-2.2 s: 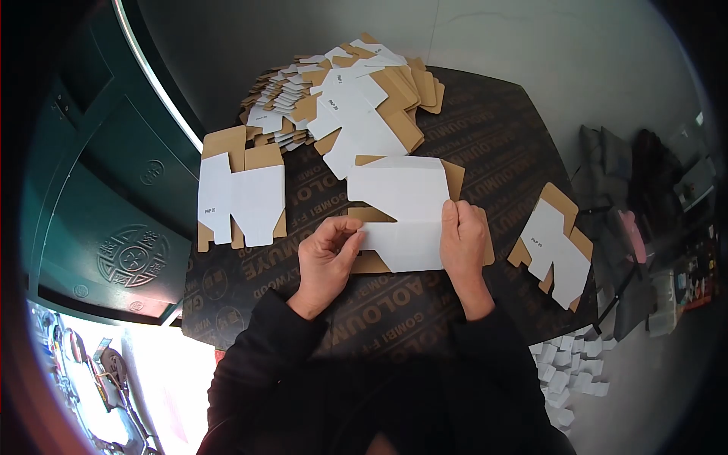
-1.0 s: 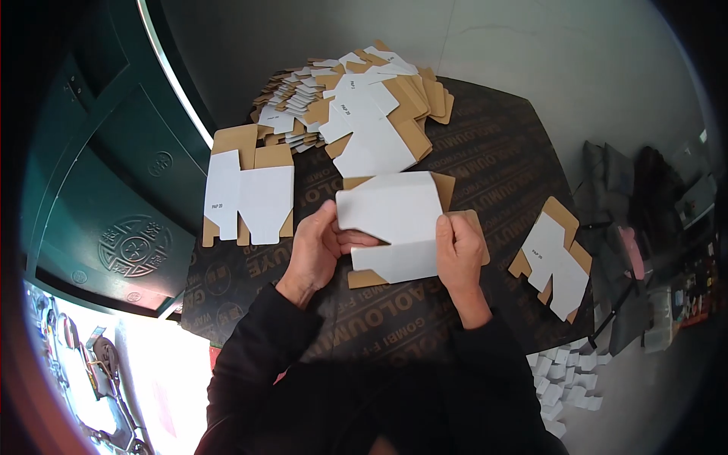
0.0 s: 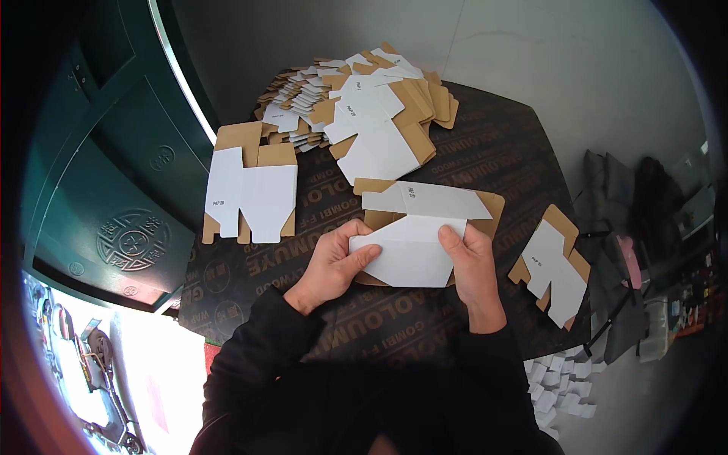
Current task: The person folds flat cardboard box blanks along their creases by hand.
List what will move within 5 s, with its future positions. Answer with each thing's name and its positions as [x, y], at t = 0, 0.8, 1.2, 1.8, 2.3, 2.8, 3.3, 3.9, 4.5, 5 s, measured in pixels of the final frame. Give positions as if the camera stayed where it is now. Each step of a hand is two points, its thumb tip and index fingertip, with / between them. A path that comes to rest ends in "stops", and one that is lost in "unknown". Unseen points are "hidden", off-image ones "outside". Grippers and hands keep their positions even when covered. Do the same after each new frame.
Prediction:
white and brown cardboard box blank: [423, 233] [417, 238] [415, 242] [399, 244] [403, 240] [400, 240] [403, 238] [418, 229] [400, 238] [398, 233]
left hand: [377, 248]/[378, 241] [360, 224]/[377, 238] [372, 243]/[381, 265] [376, 249]/[376, 231] [384, 254]/[380, 236] [384, 254]/[380, 235] [385, 257]/[382, 236] [383, 291]/[388, 258] [351, 236]/[369, 231] [361, 239]/[373, 247]
right hand: [445, 231]/[435, 234] [438, 230]/[426, 228] [435, 232]/[422, 235] [407, 248]/[407, 250] [418, 241]/[418, 248] [416, 243]/[416, 250] [422, 240]/[422, 252] [458, 237]/[452, 214] [445, 239]/[432, 222] [441, 233]/[432, 218]

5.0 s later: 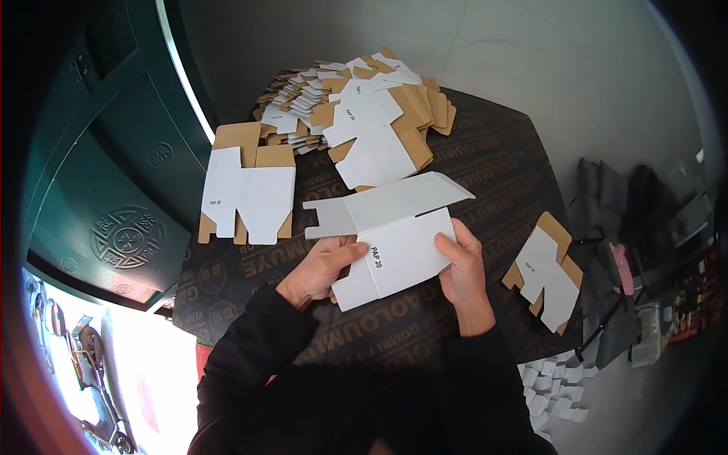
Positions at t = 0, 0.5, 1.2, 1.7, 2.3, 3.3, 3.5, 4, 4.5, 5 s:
white and brown cardboard box blank: [396, 238] [380, 231] [387, 233] [386, 231] [387, 232] [385, 234] [388, 237] [387, 238] [393, 227] [387, 226]
left hand: [359, 242]/[370, 251] [362, 244]/[363, 237] [376, 258]/[377, 242] [381, 262]/[382, 239] [387, 261]/[383, 236] [383, 258]/[383, 244] [376, 245]/[378, 237] [364, 246]/[382, 249] [367, 241]/[377, 240] [357, 233]/[367, 233]
right hand: [438, 238]/[429, 223] [430, 238]/[422, 235] [432, 240]/[432, 240] [415, 248]/[429, 219] [420, 245]/[431, 228] [413, 242]/[429, 220] [421, 239]/[435, 217] [426, 236]/[434, 220] [448, 229]/[442, 218] [408, 255]/[413, 231]

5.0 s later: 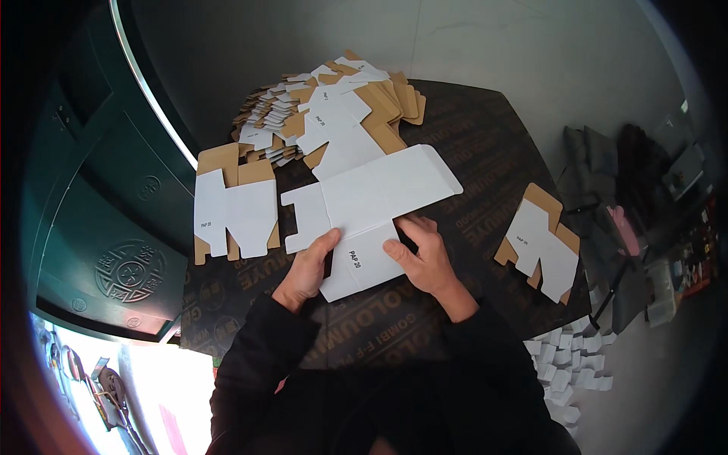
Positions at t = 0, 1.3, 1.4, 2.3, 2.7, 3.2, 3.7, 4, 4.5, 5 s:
white and brown cardboard box blank: [365, 220] [382, 220] [388, 217] [383, 216] [381, 216] [364, 212] [360, 213] [377, 217] [384, 196] [365, 223]
left hand: [336, 231]/[349, 230] [319, 230]/[349, 225] [345, 245]/[360, 238] [345, 237]/[351, 240] [344, 239]/[353, 238] [292, 207]/[328, 202] [287, 207]/[329, 204] [289, 218]/[340, 205] [350, 255]/[349, 230] [304, 220]/[326, 208]
right hand: [388, 244]/[391, 220] [391, 250]/[387, 252] [397, 241]/[392, 241] [421, 217]/[419, 199] [428, 216]/[424, 202] [429, 218]/[424, 195] [420, 233]/[422, 205] [432, 224]/[428, 205] [465, 208]/[456, 191] [426, 222]/[423, 197]

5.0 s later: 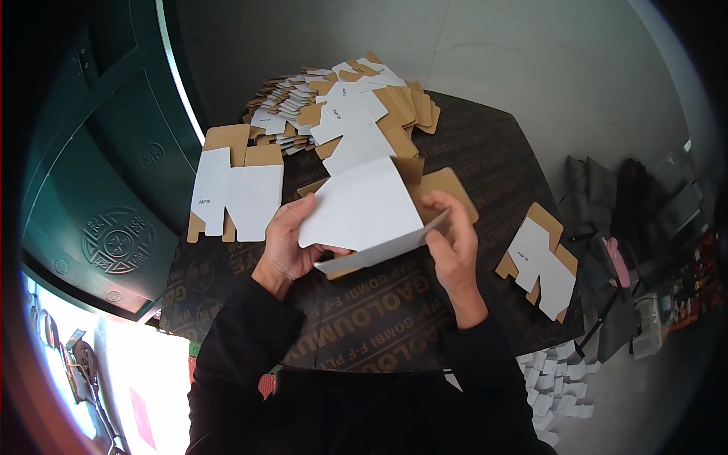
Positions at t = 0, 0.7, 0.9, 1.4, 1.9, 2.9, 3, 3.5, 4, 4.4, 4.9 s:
white and brown cardboard box blank: [378, 215] [376, 213] [381, 216] [394, 217] [392, 217] [381, 202] [404, 194] [395, 230] [387, 243] [380, 230] [366, 251]
left hand: [316, 201]/[339, 195] [352, 231]/[357, 218] [355, 238]/[361, 227] [366, 239]/[365, 235] [363, 236]/[362, 230] [393, 281]/[396, 232] [378, 281]/[391, 244] [326, 225]/[338, 215] [356, 261]/[347, 265] [365, 257]/[366, 255] [348, 215]/[362, 220]
right hand: [439, 221]/[438, 196] [432, 218]/[438, 205] [415, 228]/[419, 221] [409, 237]/[404, 233] [405, 231]/[422, 206] [405, 239]/[425, 193] [422, 229]/[442, 188] [437, 222]/[431, 207] [433, 217]/[419, 212] [467, 206]/[451, 194] [422, 227]/[410, 225]

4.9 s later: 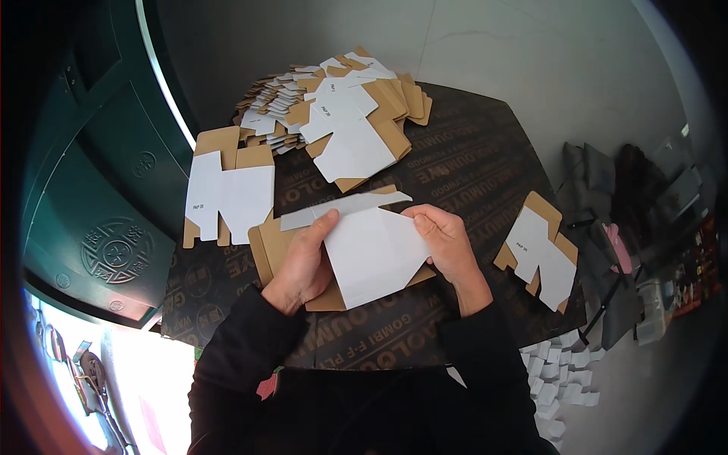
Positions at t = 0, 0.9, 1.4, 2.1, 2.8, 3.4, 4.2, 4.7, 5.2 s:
white and brown cardboard box blank: [358, 249] [354, 236] [359, 235] [367, 229] [346, 219] [343, 219] [363, 221] [375, 262] [393, 264]
left hand: [338, 214]/[353, 217] [360, 239]/[365, 230] [371, 246]/[367, 234] [371, 245]/[369, 243] [316, 228]/[335, 207] [313, 233]/[327, 208] [286, 220]/[316, 190] [353, 281]/[354, 250] [371, 298]/[372, 283]
right hand: [415, 221]/[403, 220] [394, 229]/[393, 228] [382, 244]/[380, 251] [390, 235]/[395, 246] [422, 228]/[386, 203] [474, 207]/[419, 203] [430, 233]/[417, 229] [434, 266]/[434, 255] [417, 295]/[418, 285]

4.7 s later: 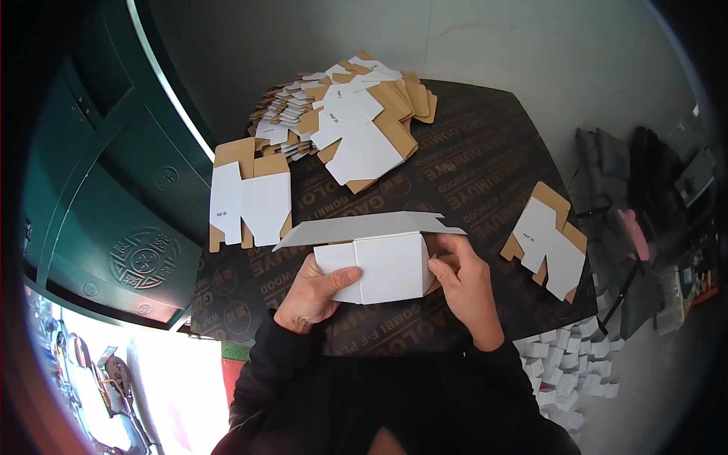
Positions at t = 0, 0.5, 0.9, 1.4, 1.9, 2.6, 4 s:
white and brown cardboard box blank: [381, 257] [398, 258] [400, 250] [403, 248] [390, 250] [385, 248] [377, 268]
left hand: [361, 274]/[362, 247] [378, 289]/[380, 275] [374, 284]/[378, 273] [381, 271]/[385, 259] [367, 276]/[371, 264] [362, 280]/[365, 266] [378, 341]/[385, 262]
right hand: [436, 259]/[435, 248] [421, 285]/[422, 277] [417, 283]/[417, 279] [420, 281]/[418, 278] [404, 284]/[402, 277] [411, 281]/[413, 251] [432, 291]/[424, 281]

